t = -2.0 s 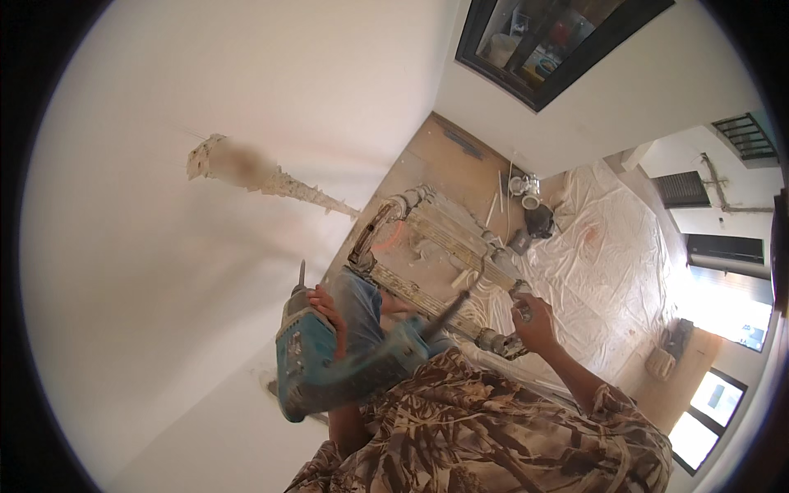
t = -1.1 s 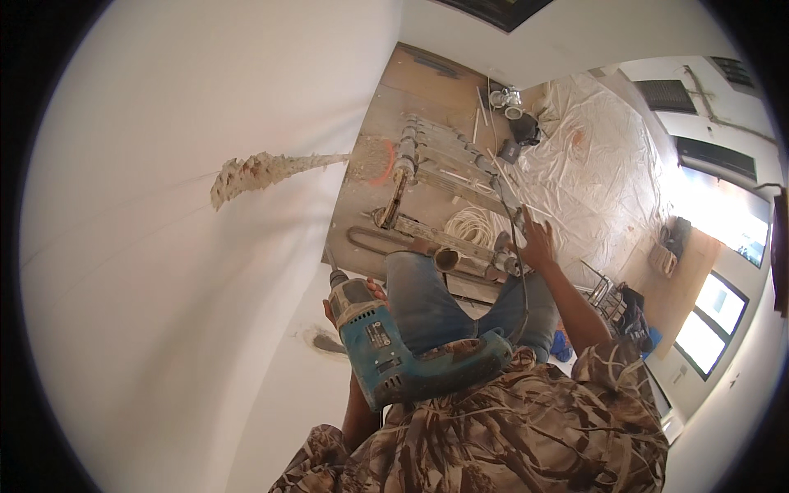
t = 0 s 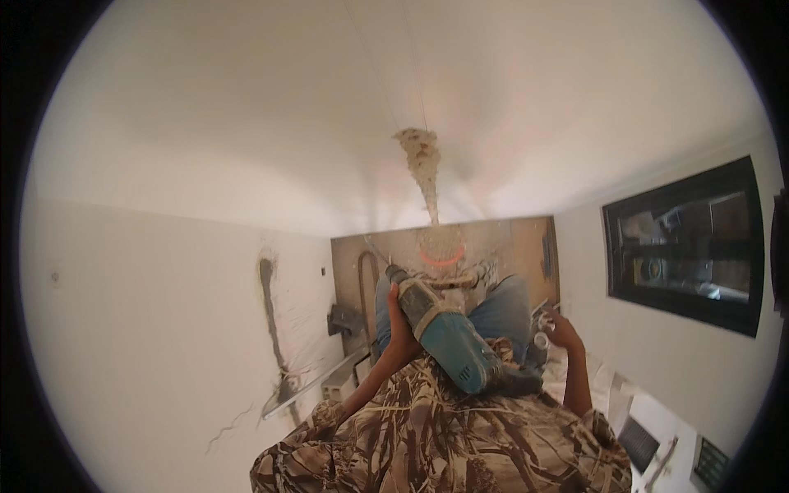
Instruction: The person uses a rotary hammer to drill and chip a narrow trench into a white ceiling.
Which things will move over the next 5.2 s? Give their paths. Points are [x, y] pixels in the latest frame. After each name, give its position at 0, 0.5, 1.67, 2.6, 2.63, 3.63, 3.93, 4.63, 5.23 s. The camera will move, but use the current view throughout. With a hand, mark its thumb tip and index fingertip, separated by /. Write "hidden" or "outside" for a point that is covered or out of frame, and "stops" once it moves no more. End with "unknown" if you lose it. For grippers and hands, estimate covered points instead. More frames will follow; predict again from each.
teal corded rotary hammer: [444, 335] [460, 306] [468, 326] [493, 327] [493, 329] [461, 291] [477, 309] [454, 324] [468, 320]
left hand: [391, 283]/[431, 287] [416, 251]/[443, 261] [427, 265]/[450, 276] [456, 243]/[489, 256] [458, 243]/[490, 257] [430, 222]/[459, 235] [437, 228]/[470, 243] [409, 229]/[454, 249] [428, 218]/[466, 238]
right hand: [540, 328]/[543, 307] [484, 368]/[499, 318] [492, 389]/[512, 340] [495, 415]/[539, 365] [493, 417]/[538, 368] [453, 406]/[502, 337] [473, 415]/[516, 349] [444, 435]/[507, 370] [465, 423]/[515, 360]

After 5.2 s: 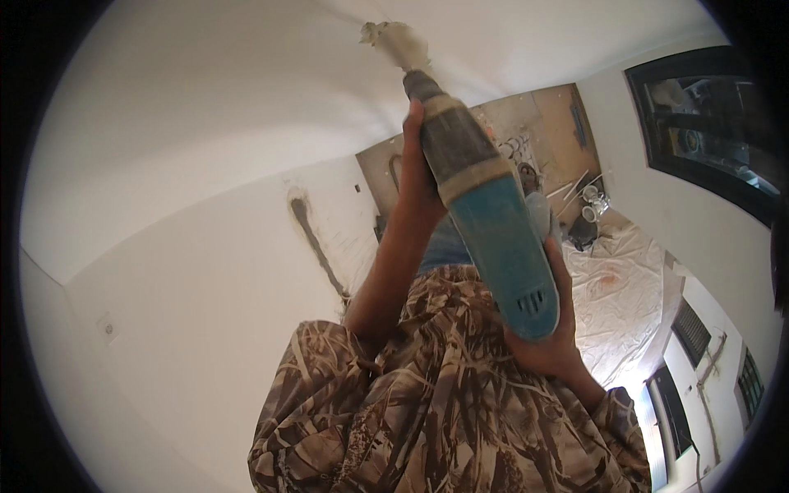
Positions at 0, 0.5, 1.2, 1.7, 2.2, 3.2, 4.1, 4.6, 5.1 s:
teal corded rotary hammer: [483, 203] [497, 213] [492, 190] [442, 248] [388, 259] [369, 274] [364, 256] [357, 254] [348, 232]
left hand: [407, 103]/[462, 114] [424, 98]/[476, 115] [411, 95]/[462, 109] [367, 137]/[429, 146] [341, 144]/[402, 165] [329, 161]/[387, 181] [332, 144]/[385, 170] [318, 139]/[379, 165] [321, 115]/[380, 146]
right hand: [504, 321]/[547, 244] [501, 348]/[562, 273] [500, 320]/[554, 239] [459, 343]/[486, 310] [381, 373]/[449, 320] [353, 376]/[413, 325] [354, 357]/[408, 301] [345, 368]/[400, 304] [338, 339]/[399, 277]

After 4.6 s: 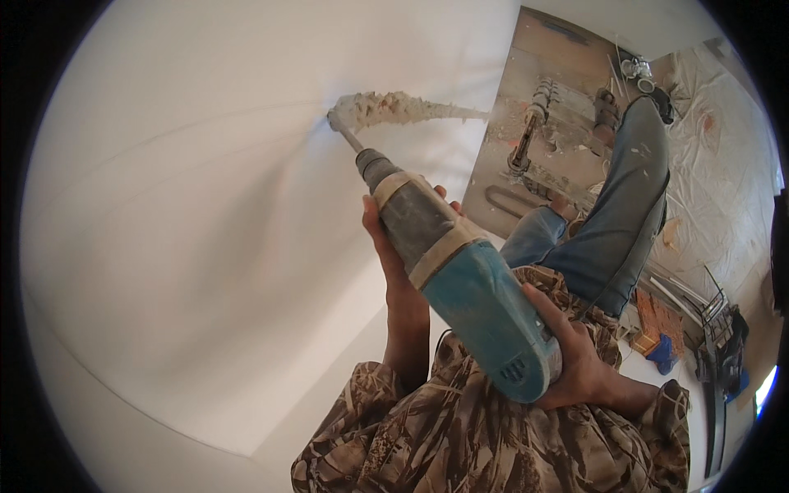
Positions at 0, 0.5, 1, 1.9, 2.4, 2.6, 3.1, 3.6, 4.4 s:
teal corded rotary hammer: [459, 269] [438, 257] [472, 257] [474, 262] [466, 287] [446, 271] [467, 268] [448, 246] [454, 251]
left hand: [361, 209]/[423, 190] [350, 193]/[413, 177] [365, 190]/[429, 178] [376, 201]/[435, 188] [359, 219]/[422, 197] [349, 207]/[411, 188] [379, 207]/[436, 196] [369, 187]/[420, 179] [358, 180]/[421, 167]
right hand: [522, 387]/[527, 284] [499, 361]/[502, 258] [533, 365]/[545, 257] [534, 362]/[541, 262] [527, 392]/[531, 294] [511, 383]/[512, 282] [522, 365]/[531, 270] [509, 349]/[509, 248] [515, 362]/[524, 247]

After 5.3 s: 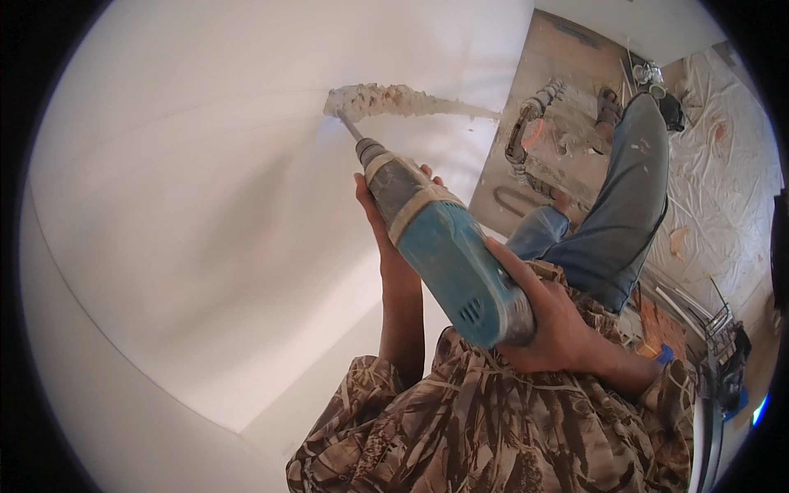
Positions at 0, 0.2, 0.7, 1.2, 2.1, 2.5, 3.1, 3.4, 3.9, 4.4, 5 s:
teal corded rotary hammer: [436, 239] [421, 227] [465, 269] [430, 278] [449, 264] [423, 243] [465, 258] [448, 253] [445, 239] [442, 275] [431, 243]
left hand: [354, 185]/[413, 170] [342, 177]/[400, 164] [368, 205]/[429, 190] [332, 209]/[399, 186] [338, 197]/[406, 177] [328, 183]/[391, 166] [353, 187]/[422, 171] [344, 184]/[410, 165] [350, 173]/[410, 159] [338, 202]/[404, 177] [335, 184]/[397, 166]
right hand: [499, 339]/[495, 235] [480, 325]/[472, 218] [528, 372]/[531, 274] [497, 402]/[497, 292] [519, 376]/[523, 265] [495, 363]/[491, 246] [531, 377]/[541, 267] [518, 378]/[527, 260] [512, 345]/[516, 233] [518, 388]/[516, 285] [501, 360]/[501, 245]

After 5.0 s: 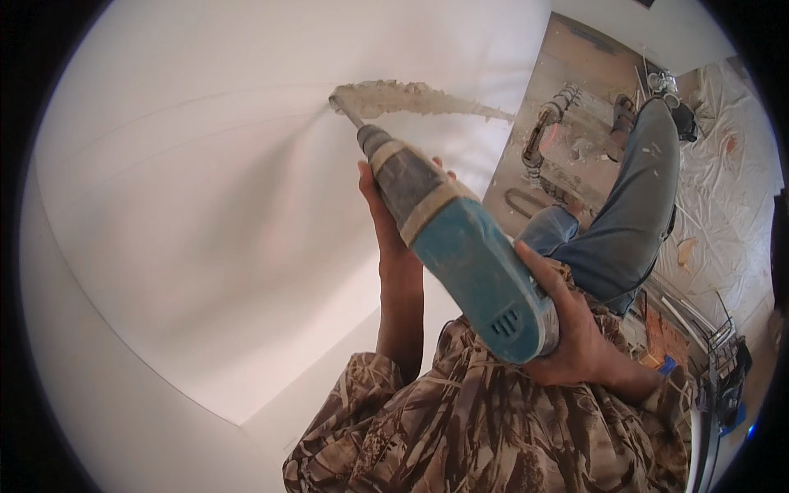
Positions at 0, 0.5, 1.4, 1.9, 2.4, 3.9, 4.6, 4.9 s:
teal corded rotary hammer: [454, 239] [474, 274] [488, 270] [444, 268] [471, 244] [490, 269] [471, 241] [492, 279]
left hand: [361, 177]/[422, 163] [367, 209]/[433, 188] [375, 198]/[443, 178] [342, 198]/[411, 177] [367, 175]/[431, 162] [357, 198]/[436, 167] [367, 175]/[432, 158] [369, 213]/[442, 184]
right hand: [515, 357]/[522, 244] [539, 399]/[547, 293] [548, 391]/[561, 282] [513, 396]/[516, 284] [540, 370]/[550, 247] [552, 417]/[576, 287] [542, 373]/[550, 246] [557, 412]/[575, 302]

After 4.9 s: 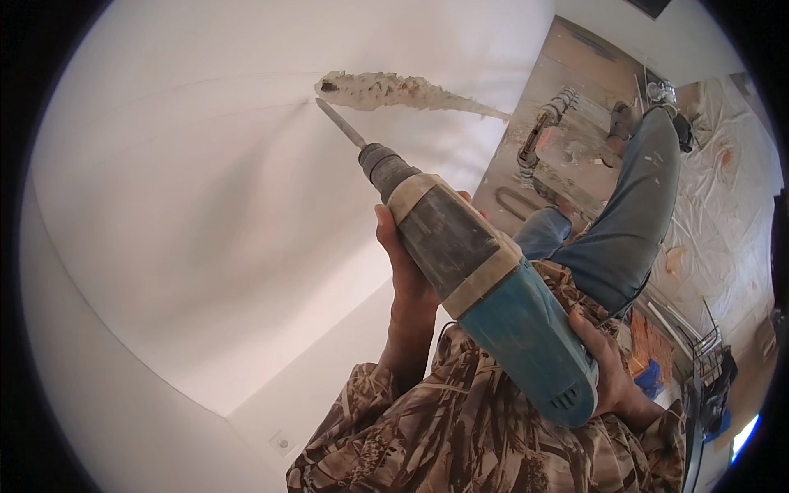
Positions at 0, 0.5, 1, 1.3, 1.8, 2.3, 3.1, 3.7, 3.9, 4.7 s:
teal corded rotary hammer: [486, 283] [441, 285] [448, 269] [491, 280] [448, 251] [503, 263] [461, 230] [459, 276] [451, 262] [456, 258]
left hand: [363, 211]/[438, 185] [327, 210]/[400, 178] [337, 195]/[408, 174] [365, 193]/[440, 173] [323, 167]/[404, 145] [386, 175]/[449, 166] [359, 160]/[416, 147] [347, 205]/[418, 181] [338, 192]/[409, 171] [345, 173]/[418, 156]
right hand: [544, 415]/[567, 310] [501, 414]/[514, 312] [508, 384]/[522, 287] [549, 394]/[573, 287] [518, 385]/[532, 258] [550, 376]/[582, 271] [517, 341]/[534, 237] [529, 394]/[539, 293] [523, 381]/[530, 273] [520, 387]/[538, 276]

